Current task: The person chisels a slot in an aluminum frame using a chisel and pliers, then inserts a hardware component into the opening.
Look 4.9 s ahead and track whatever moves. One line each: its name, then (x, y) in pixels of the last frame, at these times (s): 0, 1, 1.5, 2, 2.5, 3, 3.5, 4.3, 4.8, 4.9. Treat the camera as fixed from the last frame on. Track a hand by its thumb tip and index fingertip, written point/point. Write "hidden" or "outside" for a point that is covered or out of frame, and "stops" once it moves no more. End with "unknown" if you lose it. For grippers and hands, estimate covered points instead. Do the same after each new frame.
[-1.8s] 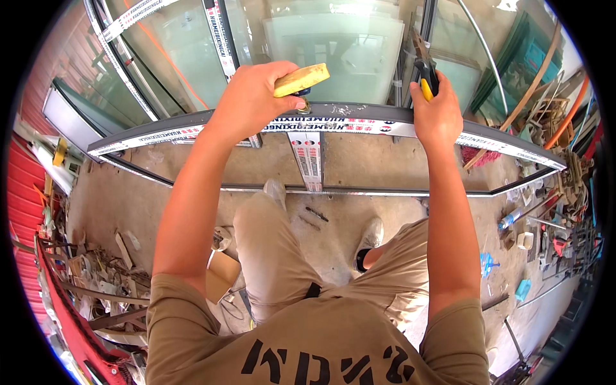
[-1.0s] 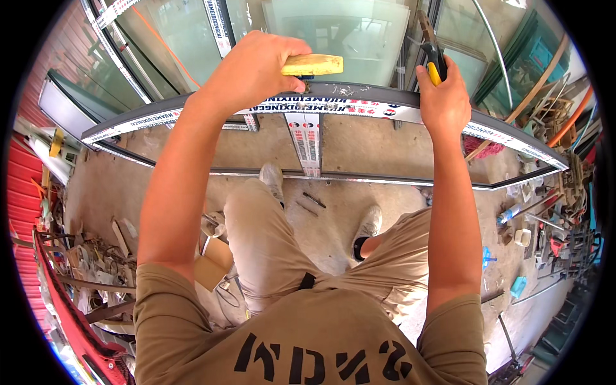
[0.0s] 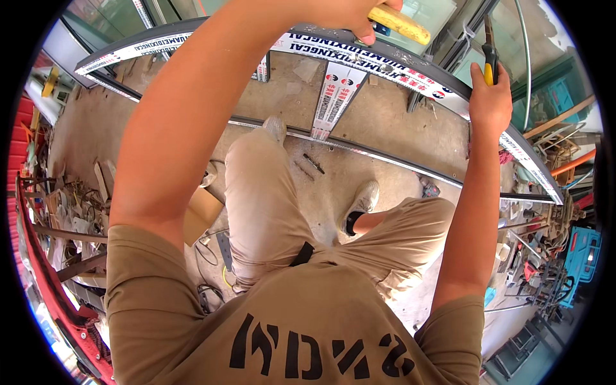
yellow-handled chisel: (397, 23) (181, 92) (186, 211) (130, 148) outside (444, 24) (448, 23) outside (461, 3) (460, 16)
black and yellow pliers: (490, 58) (504, 62) (511, 68) (498, 76) (485, 71) stops
brass and blue latch: (381, 30) (199, 106) (197, 213) hidden hidden hidden hidden hidden hidden hidden
left hand: (365, 39)/(377, 18) (199, 118)/(190, 101) (195, 209)/(187, 213) (124, 150)/(132, 133) (445, 22)/outside (446, 54)/(457, 17) (451, 54)/(463, 17) (441, 41)/outside (465, 2)/outside (469, 7)/(471, 12)
right hand: (474, 63)/(497, 66) (489, 70)/(510, 72) (500, 77)/(519, 79) (482, 85)/(503, 85) (473, 86)/(495, 84) stops

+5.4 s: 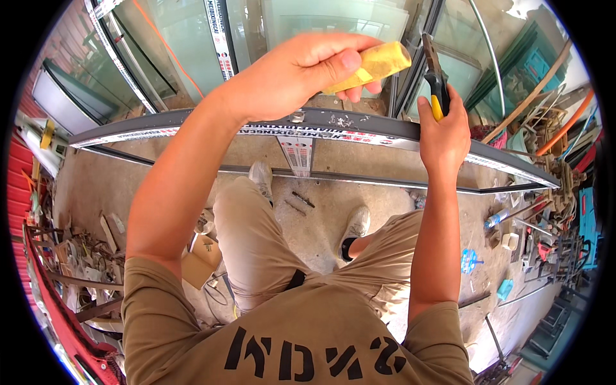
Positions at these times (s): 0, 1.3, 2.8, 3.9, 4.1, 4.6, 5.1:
yellow-handled chisel: (368, 67) (373, 78) (337, 34) (363, 64) (354, 65) (354, 64) (369, 61)
black and yellow pliers: (435, 81) (422, 102) (493, 138) (449, 130) (448, 122) (447, 86) (446, 101)
left hand: (365, 58)/(387, 52) (380, 71)/(392, 71) (345, 14)/(365, 18) (374, 50)/(383, 52) (371, 46)/(377, 52) (368, 48)/(376, 53) (373, 55)/(379, 57)
right hand: (424, 99)/(449, 88) (431, 132)/(450, 108) (458, 140)/(482, 121) (416, 147)/(440, 123) (418, 140)/(441, 115) (430, 111)/(444, 94) (438, 111)/(444, 87)

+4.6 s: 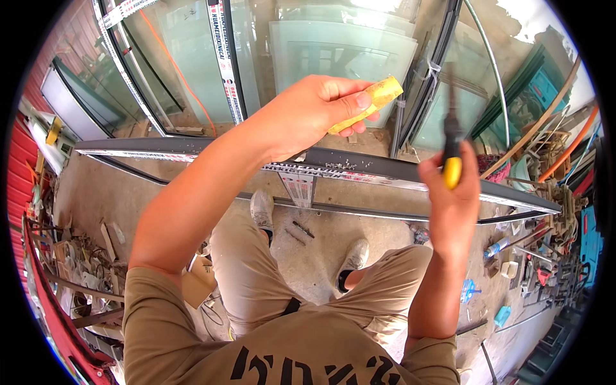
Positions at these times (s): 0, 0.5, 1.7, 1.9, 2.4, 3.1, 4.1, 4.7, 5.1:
yellow-handled chisel: (358, 112) (373, 108) (314, 69) (312, 70) (268, 93) (248, 104) (236, 111) (240, 120) (236, 122)
black and yellow pliers: (451, 135) (450, 151) (473, 166) (476, 169) (467, 171) (455, 169) (451, 173) (444, 171) (444, 172)
left hand: (373, 96)/(382, 98) (378, 104)/(385, 101) (303, 42)/(338, 39) (293, 46)/(332, 40) (246, 79)/(293, 70) (239, 112)/(249, 69) (230, 103)/(216, 76) (230, 116)/(215, 91) (227, 118)/(211, 93)
right hand: (433, 161)/(448, 142) (440, 163)/(449, 135) (439, 186)/(461, 158) (441, 188)/(463, 159) (436, 194)/(458, 163) (421, 193)/(444, 163) (419, 200)/(439, 173) (412, 198)/(433, 171) (411, 200)/(433, 171)

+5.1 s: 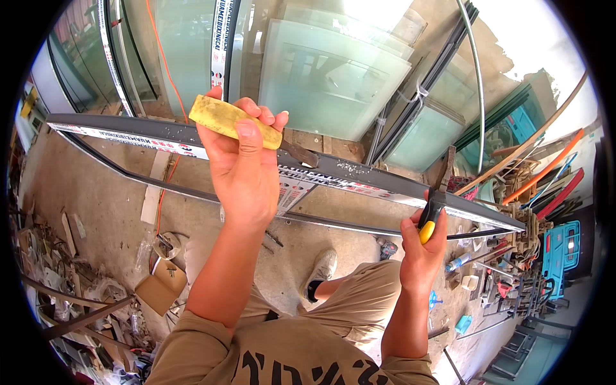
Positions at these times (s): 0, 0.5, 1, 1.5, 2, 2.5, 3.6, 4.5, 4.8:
yellow-handled chisel: (250, 129) (250, 130) (250, 123) (253, 122) (257, 118) (263, 115) (264, 112) (258, 122) (265, 129)
black and yellow pliers: (436, 200) (436, 199) (436, 188) (428, 176) (361, 97) (248, 75) (438, 49) (385, 102) (264, 125)
left hand: (244, 124)/(222, 88) (241, 126)/(219, 90) (255, 119)/(258, 95) (263, 118)/(255, 98) (277, 118)/(275, 102) (287, 118)/(284, 109) (277, 116)/(286, 92) (281, 128)/(285, 108) (292, 130)/(292, 120)
right hand: (404, 223)/(425, 197) (403, 223)/(424, 198) (404, 217)/(425, 188) (394, 217)/(424, 177) (365, 170)/(387, 98) (327, 125)/(297, 45) (455, 110)/(465, 52) (423, 155)/(419, 83) (388, 144)/(301, 76)

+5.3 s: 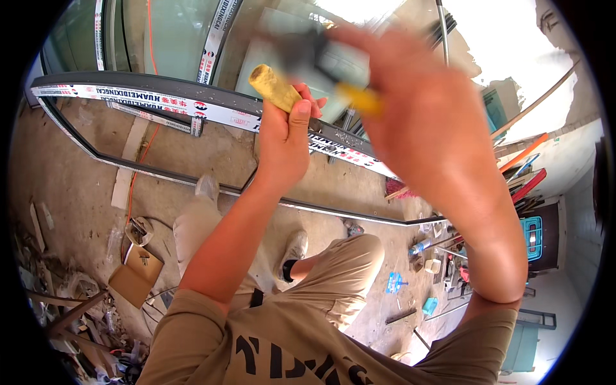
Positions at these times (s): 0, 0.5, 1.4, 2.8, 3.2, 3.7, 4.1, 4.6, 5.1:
yellow-handled chisel: (279, 92) (276, 93) (374, 106) (363, 120) (375, 127) (192, 89) (126, 230) (142, 288) (143, 264)
black and yellow pliers: (313, 58) (372, 52) (411, 184) (403, 160) (455, 181) hidden hidden hidden hidden
left hand: (306, 101)/(306, 93) (296, 94)/(299, 84) (374, 120)/(372, 108) (358, 135)/(357, 131) (366, 137)/(366, 131) (186, 104)/(205, 64) (125, 223)/(128, 221) (149, 282)/(152, 288) (151, 266)/(143, 265)
right hand: (386, 103)/(349, 48) (421, 106)/(403, 45) (397, 206)/(415, 183) (394, 191)/(411, 165) (422, 187)/(443, 170) (467, 359)/(486, 343) (443, 366)/(461, 361) (335, 350)/(344, 340) (352, 340)/(351, 354)

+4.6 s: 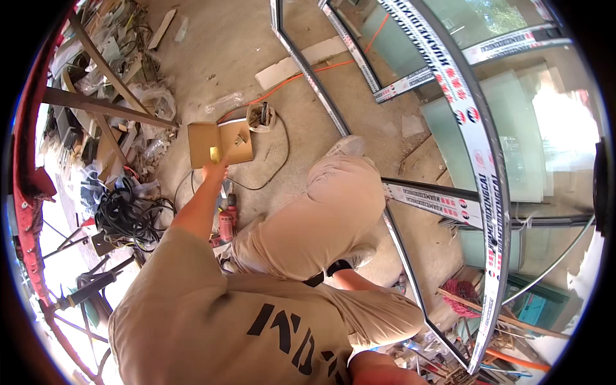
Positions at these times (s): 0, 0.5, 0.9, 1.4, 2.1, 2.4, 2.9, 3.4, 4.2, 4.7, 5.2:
yellow-handled chisel: (215, 155) (234, 139) (236, 137) (213, 138) (255, 70) (286, 66) (393, 21) (528, 199) (505, 187) (501, 196) (488, 206)
black and yellow pliers: hidden hidden hidden (478, 291) (416, 320) (403, 315) (406, 312) (408, 300) (408, 312) stops
brass and blue latch: hidden hidden hidden hidden (263, 56) (278, 41) (382, 45) (521, 216) (501, 205) (502, 211) (504, 210)
left hand: (225, 158)/(222, 163) (239, 148)/(232, 139) (245, 149)/(237, 136) (241, 147)/(234, 148) (248, 49)/(272, 42) (266, 30)/(299, 19) (382, 25)/(398, 24) (513, 229)/(526, 203) (496, 200)/(505, 191) (493, 204)/(507, 201) (483, 203)/(501, 211)
right hand: outside outside (462, 305)/(435, 308) (492, 311)/(502, 288) (409, 309)/(423, 308) (399, 312)/(416, 307) (400, 313)/(418, 305) (403, 306)/(421, 303) (402, 313)/(419, 316) stops

